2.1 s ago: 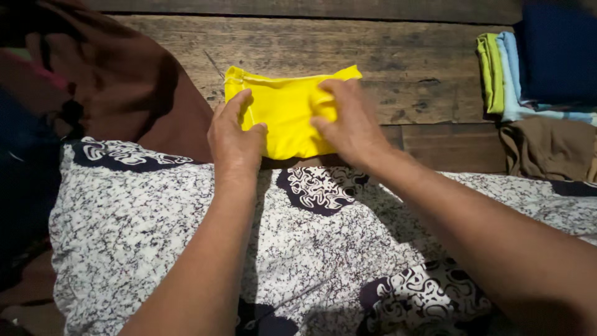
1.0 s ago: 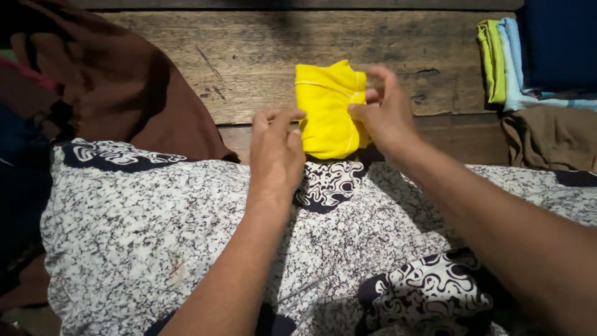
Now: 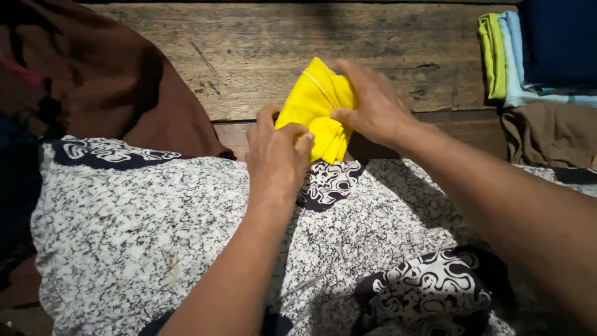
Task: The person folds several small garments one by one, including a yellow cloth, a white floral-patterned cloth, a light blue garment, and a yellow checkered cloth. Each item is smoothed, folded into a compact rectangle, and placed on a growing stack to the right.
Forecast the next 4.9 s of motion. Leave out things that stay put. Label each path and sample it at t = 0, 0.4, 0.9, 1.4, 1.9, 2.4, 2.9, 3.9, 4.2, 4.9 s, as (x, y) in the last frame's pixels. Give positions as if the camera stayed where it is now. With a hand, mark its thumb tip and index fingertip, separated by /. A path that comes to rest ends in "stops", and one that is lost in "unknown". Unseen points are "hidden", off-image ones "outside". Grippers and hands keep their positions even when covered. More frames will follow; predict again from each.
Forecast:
yellow cloth: (317, 110) (342, 121) (341, 71) (292, 124) (291, 128) (338, 92) (322, 115) (334, 111) (343, 115) (327, 121)
left hand: (308, 140)/(304, 132) (316, 146)/(324, 118) (289, 77)/(323, 89) (282, 141)/(273, 132) (277, 139)/(270, 128) (280, 110)/(274, 94) (297, 146)/(288, 133) (324, 145)/(324, 95) (310, 146)/(318, 135) (321, 149)/(315, 137)
right hand: (337, 117)/(340, 69) (350, 127)/(347, 113) (361, 93)/(358, 60) (308, 138)/(301, 103) (320, 126)/(323, 83) (348, 113)/(351, 93) (347, 120)/(363, 111) (351, 96)/(343, 83) (369, 96)/(370, 72) (343, 123)/(352, 83)

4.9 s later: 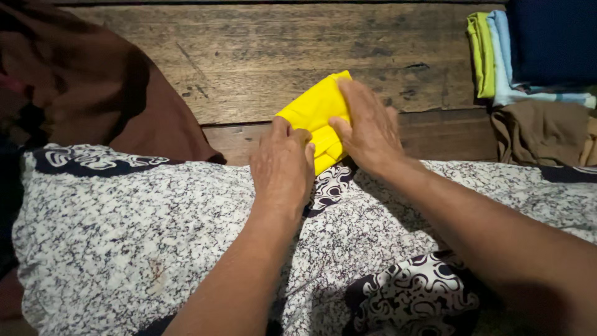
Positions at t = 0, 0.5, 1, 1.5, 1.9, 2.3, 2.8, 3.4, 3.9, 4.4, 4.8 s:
yellow cloth: (317, 119) (387, 111) (580, 109) outside outside outside outside hidden hidden hidden hidden
white floral ladybug-print garment: hidden hidden hidden hidden hidden hidden hidden outside outside (38, 329) (21, 315)
left hand: (312, 148)/(306, 137) (322, 98)/(312, 95) (535, 118)/(529, 99) (583, 123)/(584, 102) outside outside (572, 106)/(562, 81) (188, 114)/(149, 51) unknown
right hand: (334, 121)/(341, 81) (414, 122)/(391, 85) outside outside outside outside outside (219, 116)/(185, 75) outside outside outside

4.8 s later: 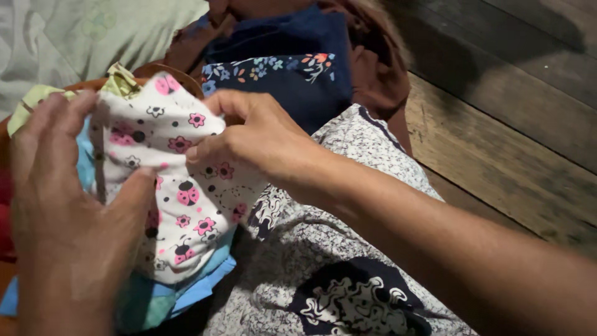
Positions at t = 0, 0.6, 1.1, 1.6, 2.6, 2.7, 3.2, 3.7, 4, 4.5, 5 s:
white floral ladybug-print garment: (173, 173) (363, 103) (503, 143) (498, 178) (471, 160) (446, 175) (447, 175) (451, 187) (441, 188) (443, 196) (444, 194)
left hand: (145, 174)/(84, 98) (418, 46)/(413, 46) outside outside (466, 116)/(478, 124) (424, 158)/(431, 157) (443, 188)/(455, 178) (436, 204)/(435, 204) (458, 177)/(451, 177) (535, 158)/(574, 139) (488, 108)/(485, 105)
right hand: (196, 159)/(196, 134) outside outside outside outside (556, 265)/(552, 241) (484, 200)/(492, 176) (539, 219)/(542, 198) (561, 184)/(558, 166) (544, 170)/(550, 159) (589, 195)/outside

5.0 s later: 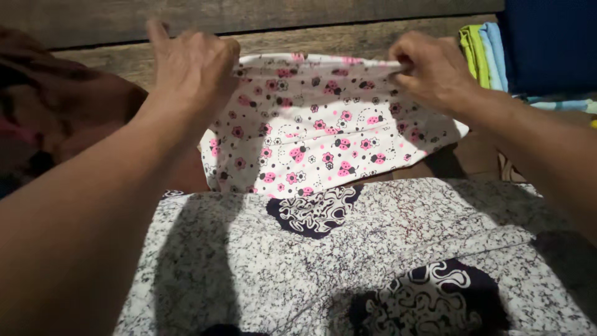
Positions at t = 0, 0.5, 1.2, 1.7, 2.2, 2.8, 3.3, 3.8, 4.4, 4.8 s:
white floral ladybug-print garment: (322, 126) (322, 153) (325, 145) (323, 149) (323, 150) (276, 158) (282, 155) (296, 150) (289, 147) (326, 106)
left hand: (234, 75)/(229, 72) (225, 165)/(234, 162) (275, 183)/(291, 149) (233, 156)/(233, 144) (240, 166)/(205, 146) (232, 163)/(206, 133) (237, 171)/(226, 141) (227, 170)/(224, 141) (232, 158)/(220, 126) (352, 132)/(331, 77)
right hand: (393, 80)/(398, 69) (408, 141)/(406, 133) (341, 148)/(336, 121) (418, 122)/(453, 89) (426, 119)/(440, 115) (309, 133)/(330, 120) (335, 138)/(340, 112) (365, 125)/(362, 121) (310, 188)/(295, 158) (363, 111)/(345, 101)

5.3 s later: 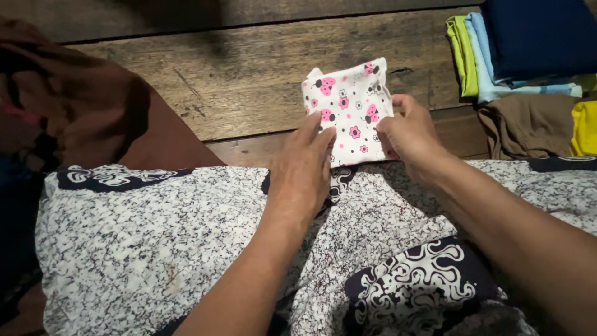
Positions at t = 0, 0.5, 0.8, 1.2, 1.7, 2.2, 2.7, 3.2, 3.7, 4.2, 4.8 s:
white floral ladybug-print garment: (349, 112) (347, 118) (332, 137) (318, 136) (325, 139) (335, 143) (338, 120) (326, 113) (319, 115) (322, 111) (450, 101)
left hand: (324, 156)/(330, 131) (314, 167)/(332, 136) (305, 152)/(299, 129) (296, 167)/(302, 151) (293, 174)/(302, 150) (288, 156)/(292, 139) (266, 144)/(261, 131) (293, 178)/(304, 147) (287, 178)/(302, 148) (281, 156)/(285, 138) (408, 127)/(370, 99)
right hand: (379, 126)/(383, 105) (343, 119)/(350, 89) (356, 133)/(374, 146) (316, 157)/(307, 126) (344, 137)/(366, 123) (357, 122)/(359, 121) (299, 197)/(287, 160) (313, 157)/(302, 126) (319, 148)/(323, 108) (337, 134)/(329, 108) (499, 102)/(460, 87)

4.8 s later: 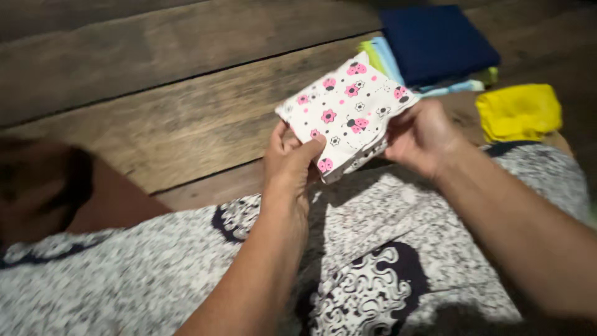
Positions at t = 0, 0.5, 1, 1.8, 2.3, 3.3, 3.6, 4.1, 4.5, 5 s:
white floral ladybug-print garment: (347, 114) (524, 90) (562, 116) (581, 105) (596, 124) hidden hidden hidden hidden hidden
left hand: (322, 141)/(291, 121) (480, 103)/(455, 68) (505, 128)/(504, 118) (451, 115)/(442, 92) (253, 137)/(235, 109) outside outside outside outside unknown
right hand: (393, 107)/(364, 98) (545, 106)/(536, 96) (580, 135)/(586, 112) (515, 128)/(518, 109) (338, 86)/(318, 60) outside outside outside unknown

